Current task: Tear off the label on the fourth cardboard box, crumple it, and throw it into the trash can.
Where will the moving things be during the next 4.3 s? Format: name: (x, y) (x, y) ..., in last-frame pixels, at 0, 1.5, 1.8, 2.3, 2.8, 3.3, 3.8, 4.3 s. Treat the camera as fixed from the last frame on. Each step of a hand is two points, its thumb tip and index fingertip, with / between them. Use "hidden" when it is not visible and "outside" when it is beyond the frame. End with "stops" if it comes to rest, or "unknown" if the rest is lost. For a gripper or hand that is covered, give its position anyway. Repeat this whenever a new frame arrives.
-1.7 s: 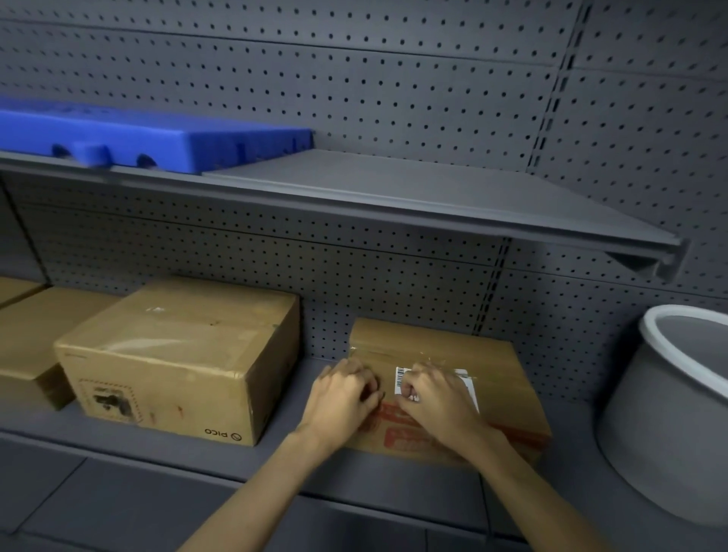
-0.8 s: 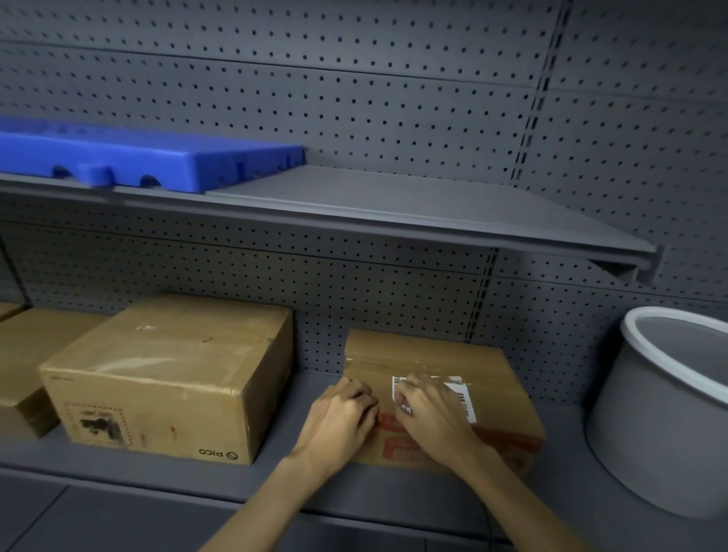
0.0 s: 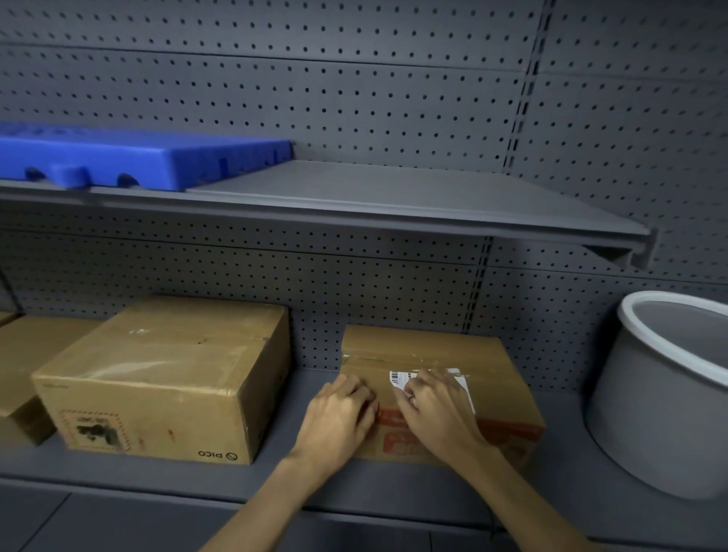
white paper shipping label: (427, 385) (435, 377) (430, 380) (436, 383) (457, 378) (478, 364) (442, 387) (413, 399)
left hand: (374, 402)/(370, 401) (385, 406)/(373, 402) (385, 410)/(371, 398) (385, 411)/(370, 399) (386, 410)/(371, 400) (391, 407)/(378, 393) (434, 404)/(416, 332) (428, 409)/(388, 392)
right hand: (400, 397)/(414, 410) (415, 407)/(429, 416) (437, 379)/(442, 394) (442, 377)/(446, 392) (470, 373)/(470, 384) (486, 359)/(482, 364) (442, 370)/(451, 399) (413, 377)/(430, 414)

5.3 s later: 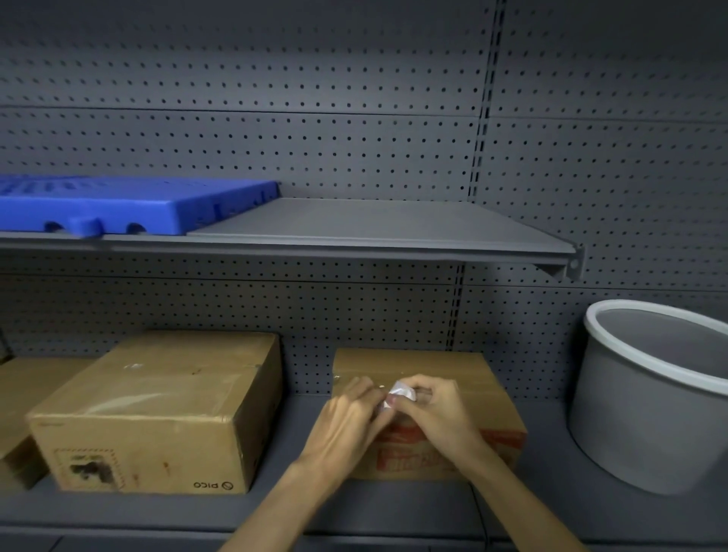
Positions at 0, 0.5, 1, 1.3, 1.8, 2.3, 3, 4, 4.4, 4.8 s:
white paper shipping label: (400, 394) (428, 374) (401, 385) (394, 383) (408, 390) (410, 386) (430, 381) (374, 388) (372, 402) (369, 402)
left hand: (399, 405)/(395, 397) (398, 401)/(379, 344) (401, 390)/(407, 382) (385, 390)/(391, 386) (402, 396)/(397, 355) (416, 406)/(401, 355) (407, 404)/(398, 360) (380, 390)/(377, 395) (376, 398)/(373, 410) (381, 413)/(367, 405)
right hand: (391, 400)/(388, 397) (433, 368)/(428, 356) (404, 383)/(389, 379) (419, 375)/(421, 351) (400, 396)/(404, 403) (418, 389)/(410, 388) (442, 383)/(437, 385) (434, 391)/(430, 395) (432, 405)/(430, 412) (426, 412)/(419, 420)

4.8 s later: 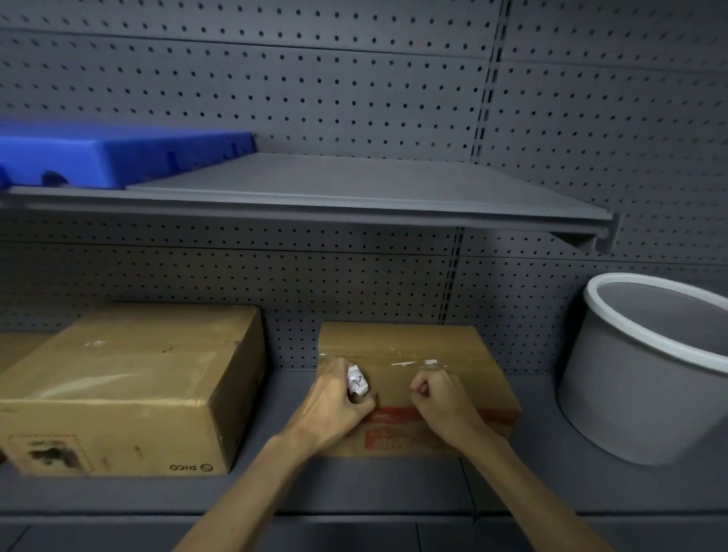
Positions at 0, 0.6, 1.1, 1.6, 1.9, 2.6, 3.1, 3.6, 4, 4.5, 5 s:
left hand: (371, 392)/(355, 384) (366, 372)/(365, 386) (361, 375)/(355, 392) (364, 376)/(361, 391) (362, 378)/(359, 382) (362, 385)/(355, 382) (360, 376)/(354, 389) (357, 371)/(363, 382) (374, 377)/(365, 383) (364, 378)/(357, 391) (362, 373)/(353, 347)
right hand: (417, 390)/(410, 398) (414, 390)/(411, 399) (427, 375)/(426, 391) (418, 375)/(416, 394) (419, 381)/(419, 390) (397, 377)/(402, 380) (389, 378)/(390, 382) (399, 369)/(399, 376) (405, 368)/(408, 372) (403, 375)/(407, 382) (421, 369)/(423, 375)

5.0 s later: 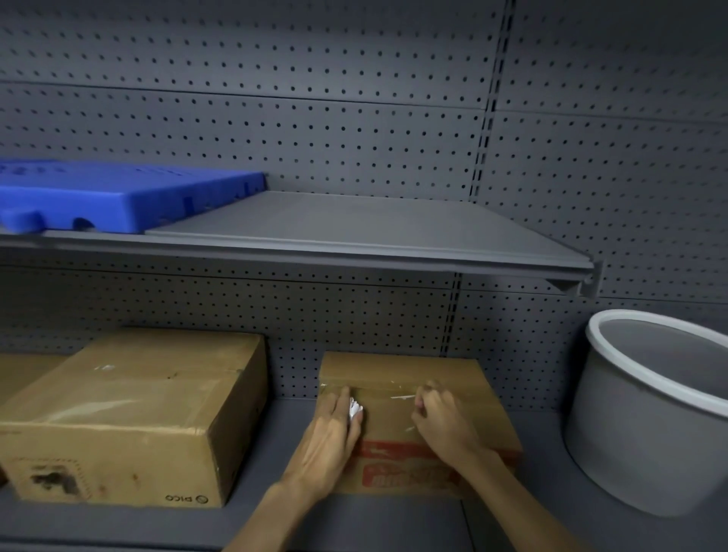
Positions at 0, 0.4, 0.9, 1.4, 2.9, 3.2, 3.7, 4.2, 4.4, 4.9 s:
left hand: (361, 407)/(352, 379) (362, 412)/(350, 371) (366, 412)/(351, 411) (371, 412)/(360, 403) (368, 415)/(355, 413) (366, 419)/(355, 411) (366, 419)/(355, 413) stops
right hand: (421, 404)/(422, 411) (414, 400)/(416, 407) (407, 403)/(412, 406) (409, 403)/(413, 404) (399, 408)/(399, 401) (420, 403)/(428, 408) (421, 390)/(425, 395) (401, 405)/(401, 404) (429, 398)/(433, 403) (431, 416)/(432, 421)

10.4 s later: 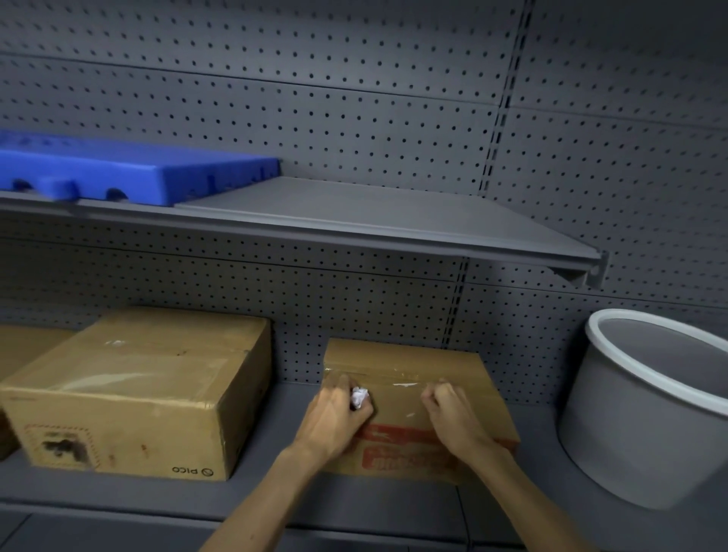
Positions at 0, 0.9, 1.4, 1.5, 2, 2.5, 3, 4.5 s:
white paper shipping label: (359, 397) (359, 397) (357, 396) (358, 396) (358, 395) (359, 395) (359, 391) (638, 328)
left hand: (369, 394)/(356, 398) (369, 393)/(356, 399) (368, 391)/(356, 399) (368, 390)/(354, 399) (368, 391)/(353, 398) (368, 391)/(353, 398) (367, 384)/(356, 398) (651, 329)/(643, 297)
right hand: (428, 393)/(427, 415) (429, 385)/(423, 395) (431, 380)/(427, 381) (431, 377)/(428, 377) (402, 375)/(401, 375) (427, 373)/(422, 373) (430, 382)/(423, 382) outside

